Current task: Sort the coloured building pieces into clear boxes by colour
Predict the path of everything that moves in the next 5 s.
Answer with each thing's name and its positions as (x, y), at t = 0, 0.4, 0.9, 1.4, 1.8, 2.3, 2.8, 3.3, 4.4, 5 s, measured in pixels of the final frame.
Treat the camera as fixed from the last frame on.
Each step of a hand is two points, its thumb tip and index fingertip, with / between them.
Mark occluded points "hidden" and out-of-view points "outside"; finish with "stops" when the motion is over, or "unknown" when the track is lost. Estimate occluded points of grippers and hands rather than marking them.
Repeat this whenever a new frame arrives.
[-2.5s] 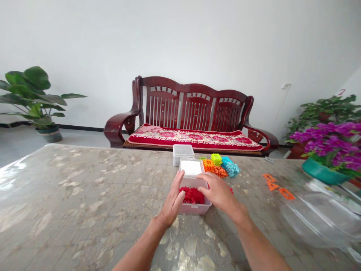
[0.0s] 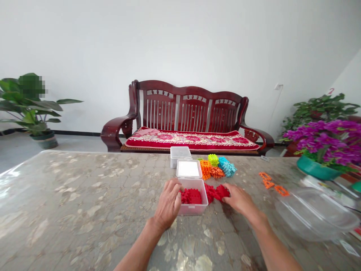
red gear-shaped building piece: (223, 192) (210, 184) hidden hidden hidden hidden hidden hidden hidden hidden
red open-frame building piece: hidden hidden hidden (224, 193) (225, 185) (191, 194) hidden hidden hidden hidden
red open-frame building piece: hidden hidden hidden hidden hidden hidden hidden hidden (222, 193) (216, 180)
right hand: (227, 198)/(221, 189) (215, 190)/(212, 177) (210, 191)/(202, 183) (226, 199)/(222, 188) (225, 191)/(223, 180) (197, 199)/(185, 190) (224, 194)/(220, 182) (226, 193)/(222, 182) (228, 197)/(223, 183) (221, 188)/(217, 175)

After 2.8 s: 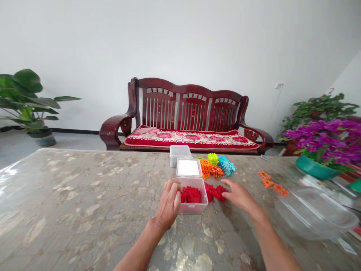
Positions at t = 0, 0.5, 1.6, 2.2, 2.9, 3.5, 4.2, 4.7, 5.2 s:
red open-frame building piece: hidden hidden (221, 192) (216, 179) hidden hidden hidden hidden hidden
red square window building piece: hidden hidden hidden hidden hidden (222, 192) (198, 186) hidden hidden
right hand: (224, 193)/(219, 181) (226, 192)/(221, 181) (227, 196)/(222, 182) (221, 186)/(217, 173) (212, 183)/(204, 177) (225, 196)/(220, 190) (207, 192)/(198, 175) unknown

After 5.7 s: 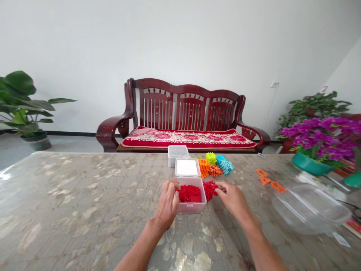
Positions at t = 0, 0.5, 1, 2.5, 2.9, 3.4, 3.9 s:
clear plastic box with hinged lid: (189, 196) (189, 199) (188, 208) stops
red triangular building piece: (212, 187) (229, 205) (230, 203) (230, 203) (228, 206) (216, 198) hidden
left hand: (175, 192)/(180, 192) (175, 197)/(180, 195) (172, 204)/(178, 201) (171, 203)/(177, 195) stops
right hand: (218, 189)/(214, 185) (235, 197)/(228, 190) (234, 208)/(229, 198) (239, 211)/(231, 201) (240, 212)/(233, 205) (227, 200)/(221, 189) (196, 191)/(189, 192)

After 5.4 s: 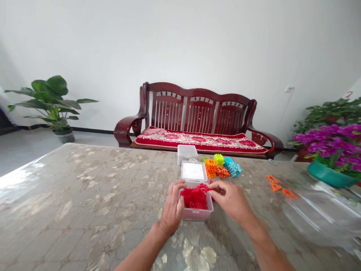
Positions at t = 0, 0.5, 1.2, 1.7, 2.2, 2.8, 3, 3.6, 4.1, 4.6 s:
red triangular building piece: hidden hidden hidden hidden hidden (215, 190) (216, 188) (196, 191) hidden hidden
right hand: (212, 191)/(208, 190) (204, 201)/(199, 204) (209, 189)/(202, 190) (220, 193)/(219, 185) (224, 192)/(219, 188) (222, 194)/(218, 191) (226, 191)/(221, 189) (208, 189)/(202, 189) (198, 191)/(193, 191) (218, 188)/(214, 180)

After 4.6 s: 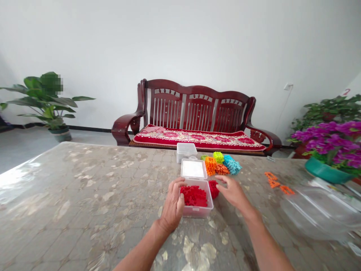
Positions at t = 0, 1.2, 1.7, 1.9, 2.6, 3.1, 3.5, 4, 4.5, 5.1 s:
red building piece: (213, 186) (192, 191) hidden hidden hidden hidden hidden hidden hidden hidden
red square building piece: hidden hidden hidden (214, 187) (213, 178) hidden hidden hidden hidden hidden
red square frame building piece: hidden hidden hidden hidden hidden hidden (214, 188) (214, 187) (206, 194) (205, 193)
right hand: (218, 185)/(213, 178) (193, 196)/(189, 187) (200, 190)/(192, 190) (216, 183)/(212, 177) (215, 185)/(213, 173) (207, 194)/(196, 191) (215, 185)/(208, 182) (216, 191)/(214, 181) (219, 181)/(214, 174) (208, 198)/(200, 185)

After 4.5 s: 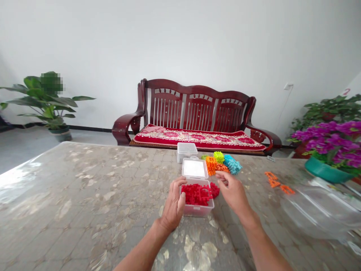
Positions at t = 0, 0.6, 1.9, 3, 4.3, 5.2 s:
red square grid building piece: hidden hidden hidden hidden (215, 179) (192, 196)
right hand: (220, 181)/(214, 173) (209, 198)/(200, 185) unknown

